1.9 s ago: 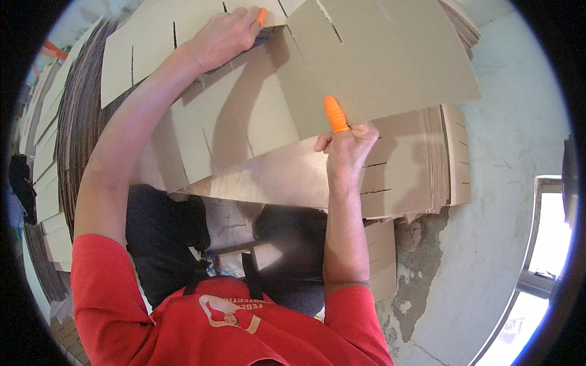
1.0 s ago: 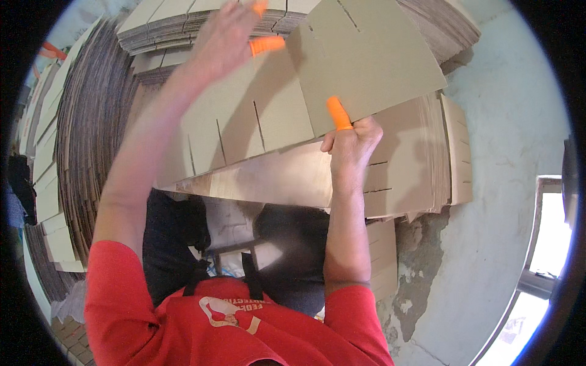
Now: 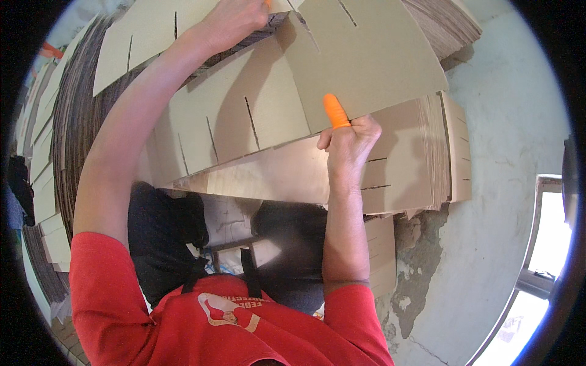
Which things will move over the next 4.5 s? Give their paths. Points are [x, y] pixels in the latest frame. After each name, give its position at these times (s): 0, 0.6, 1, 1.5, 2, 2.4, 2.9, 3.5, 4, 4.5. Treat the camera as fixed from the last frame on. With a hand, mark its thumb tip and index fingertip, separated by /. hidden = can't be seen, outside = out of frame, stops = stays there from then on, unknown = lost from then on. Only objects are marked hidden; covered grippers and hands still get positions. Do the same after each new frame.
short slotted cardboard sheet: [359, 57] [359, 56] [352, 62] [350, 63] [345, 61] [345, 60] [359, 59] [357, 56] [316, 61] [314, 125]
long slotted cardboard strip: hidden hidden hidden hidden hidden hidden hidden hidden [265, 202] [243, 157]
long slotted cardboard strip: [233, 110] [236, 126] [238, 134] hidden hidden hidden hidden hidden [257, 169] [235, 128]
long slotted cardboard strip: [188, 23] [200, 43] [205, 51] [214, 86] [246, 114] [245, 112] [253, 123] [234, 153] [250, 183] [218, 127]
long slotted cardboard strip: hidden hidden hidden [164, 10] [164, 10] [182, 13] [209, 28] [193, 35] [278, 78] [220, 92]
left hand: [245, 16]/outside [256, 56]/[256, 49] [265, 63]/[265, 55] [274, 109]/[274, 97] [244, 5]/outside [245, 7]/outside [265, 25]/[276, 7] [259, 31]/[270, 15] [271, 105]/[279, 78] [180, 112]/[166, 64]
right hand: [324, 131]/[333, 136] [328, 123]/[330, 123] [344, 102]/[343, 109] [339, 105]/[342, 101] [332, 130]/[344, 124] [331, 127]/[344, 123] [343, 109]/[355, 102] [343, 104]/[372, 82] [327, 91]/[328, 47] [319, 65]/[324, 49]

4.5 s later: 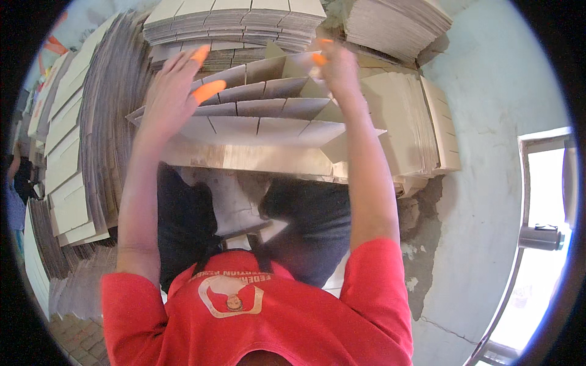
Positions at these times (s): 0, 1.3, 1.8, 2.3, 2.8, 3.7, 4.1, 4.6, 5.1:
short slotted cardboard sheet: [316, 96] [328, 104] stops
long slotted cardboard strip: [256, 131] [268, 127] [268, 127] [268, 130] [261, 136] [251, 137] stops
long slotted cardboard strip: [249, 108] [237, 106] stops
long slotted cardboard strip: [247, 91] [230, 82] stops
long slotted cardboard strip: [243, 72] [243, 59] [243, 59] [243, 59] [243, 59] [210, 67] [216, 65] stops
short slotted cardboard sheet: [385, 124] [385, 124] [389, 116] [401, 74] [343, 82] [320, 86] [319, 90] [304, 92] [295, 94]
left hand: [215, 81]/[207, 45] [145, 87]/[134, 71] [209, 104]/[206, 85] [252, 125]/[250, 114] [253, 130]/[249, 124] [236, 53]/[230, 43] [227, 58]/[230, 50] stops
right hand: [315, 55]/[318, 43] [414, 141]/[423, 141] [433, 133]/[435, 138] [455, 91]/[463, 78] [399, 80]/[405, 54] [373, 95]/[378, 70] [374, 95]/[376, 73] [339, 95]/[337, 75] [338, 120]/[335, 92]

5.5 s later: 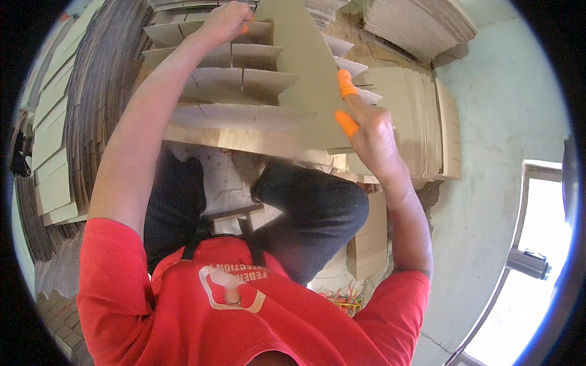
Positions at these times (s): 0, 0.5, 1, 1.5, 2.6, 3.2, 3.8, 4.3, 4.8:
long slotted cardboard strip: [252, 117] [252, 117] [252, 117] [252, 117] [243, 114] [249, 107] [274, 112] stops
long slotted cardboard strip: [236, 57] [238, 57] [261, 51] stops
long slotted cardboard strip: [227, 33] [253, 27] stops
short slotted cardboard sheet: [307, 78] [305, 82] [293, 133] stops
short slotted cardboard sheet: [394, 114] [394, 114] [394, 114] [394, 114] [293, 59] [269, 64] [255, 86] stops
short slotted cardboard sheet: hidden hidden hidden hidden [393, 118] [393, 118] [393, 118] [394, 122] [408, 114]
left hand: [240, 28]/[242, 21] [244, 51]/[244, 47] [248, 48]/[255, 26] [286, 65]/[304, 37] [234, 105]/[234, 98] [238, 97]/[239, 91] [237, 107]/[243, 76] [197, 100]/[194, 74] [191, 94]/[184, 70]
right hand: [339, 116]/[342, 85] [339, 122]/[343, 83] [359, 113]/[370, 93] [412, 145]/[426, 142] [337, 63]/[346, 22] [280, 61]/[280, 35] [380, 107]/[394, 91] [423, 148]/[435, 151] [440, 144]/[442, 146]

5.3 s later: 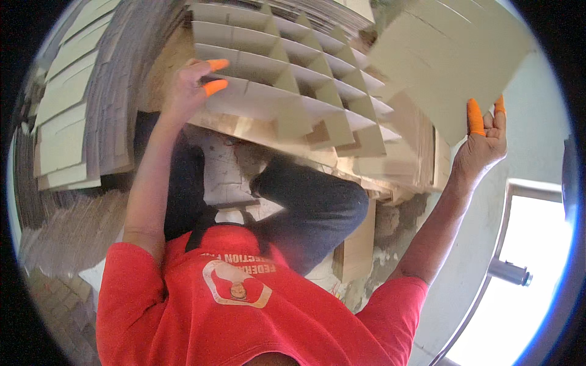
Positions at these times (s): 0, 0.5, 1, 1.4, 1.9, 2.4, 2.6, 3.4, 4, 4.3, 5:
short slotted cardboard sheet: [357, 91] [357, 91] [357, 91] [357, 91] [357, 91] [357, 91] [358, 76] hidden hidden hidden hidden
long slotted cardboard strip: [288, 108] [247, 95] [240, 98] [243, 99] [281, 109] [284, 108] [284, 108] hidden hidden hidden hidden
short slotted cardboard sheet: [449, 59] [294, 42] [261, 49] [252, 52] [252, 58] [249, 53] [249, 53] hidden hidden hidden hidden
left hand: [226, 83]/[226, 66] [225, 86]/[225, 78] [227, 83]/[228, 75] [232, 82]/[231, 74] [232, 80]/[232, 73] [232, 86]/[238, 59] [242, 84]/[273, 48] [308, 9]/[320, 0] outside [121, 13]/[122, 10] [240, 4]/outside
right hand: [470, 105]/[488, 95] [341, 39]/[345, 2] [293, 41]/[290, 17] [268, 36]/[264, 19] [282, 56]/[276, 44] [295, 56]/[309, 40] [339, 53]/[360, 48] [420, 128]/[445, 125] [399, 154]/[412, 143] [401, 159]/[415, 146] [425, 117]/[430, 119]

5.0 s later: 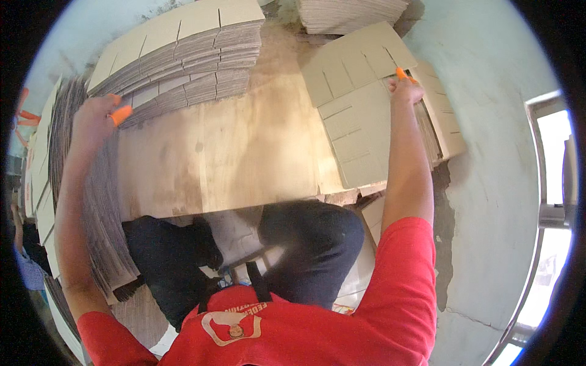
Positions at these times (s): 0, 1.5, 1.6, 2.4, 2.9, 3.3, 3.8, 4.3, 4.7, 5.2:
short slotted cardboard sheet: [357, 62] [219, 135] [260, 93] [264, 47] [283, 35] [307, 35] [310, 35] [281, 38] [287, 41] [302, 37]
long slotted cardboard strip: [179, 32] [179, 32] [179, 32] [153, 43] [167, 56] [176, 70] [192, 124] [204, 135] [200, 136] [207, 139]
long slotted cardboard strip: hidden hidden hidden hidden hidden hidden [148, 45] [148, 45] [139, 55] [146, 64]
left hand: [126, 108]/[115, 104] [140, 103]/[151, 85] [132, 64]/[139, 48] [183, 33]/[182, 32] [209, 46]/[214, 32] [215, 83]/[227, 62] [241, 150]/[245, 131] [183, 41]/[187, 29] [189, 37]/[196, 22] [196, 46]/[203, 25]
right hand: [400, 78]/[407, 76] [289, 154]/[294, 148] [328, 120]/[328, 129] [335, 85]/[337, 95] [349, 88]/[346, 101] [345, 88]/[343, 96] [327, 92]/[321, 96] [298, 96]/[307, 113] [307, 101]/[307, 112] [309, 103]/[307, 105]

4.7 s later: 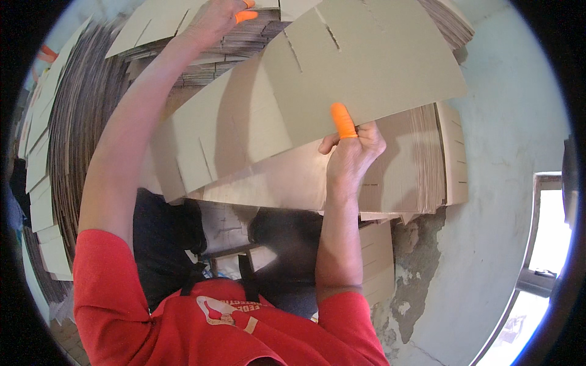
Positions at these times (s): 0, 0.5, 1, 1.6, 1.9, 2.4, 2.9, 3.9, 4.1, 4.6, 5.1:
short slotted cardboard sheet: [362, 64] [374, 64] [384, 64] [358, 55] [356, 61] [358, 57] [357, 57] [346, 69] [334, 64] [336, 65] [353, 70]
long slotted cardboard strip: [224, 124] [230, 128] [240, 168] hidden hidden hidden hidden hidden hidden hidden hidden
long slotted cardboard strip: [192, 18] [200, 31] [227, 89] [229, 123] [235, 122] [238, 123] [244, 136] hidden hidden hidden hidden
long slotted cardboard strip: hidden hidden [216, 13] [190, 17] [189, 17] [192, 30] [213, 48] [252, 126] [236, 128] [237, 125] [246, 129]
long slotted cardboard strip: hidden hidden hidden hidden hidden hidden hidden [199, 12] [199, 12] [182, 20] [220, 43]
left hand: [238, 16]/[250, 3] [243, 28]/[257, 9] [273, 118]/[281, 98] [230, 19]/[240, 2] [247, 15]/[249, 8] [242, 22]/[255, 5] [258, 62]/[273, 43] [263, 57]/[261, 23] [219, 23]/[231, 4] [233, 6]/outside [267, 40]/[281, 24]
right hand: [345, 121]/[343, 133] [345, 123]/[344, 125] [340, 120]/[343, 117] [321, 135]/[329, 134] [318, 140]/[328, 139] [339, 131]/[333, 136] [337, 130]/[332, 133] [335, 134]/[344, 125] [330, 124]/[336, 120] [328, 134]/[340, 132] [336, 119]/[351, 114]

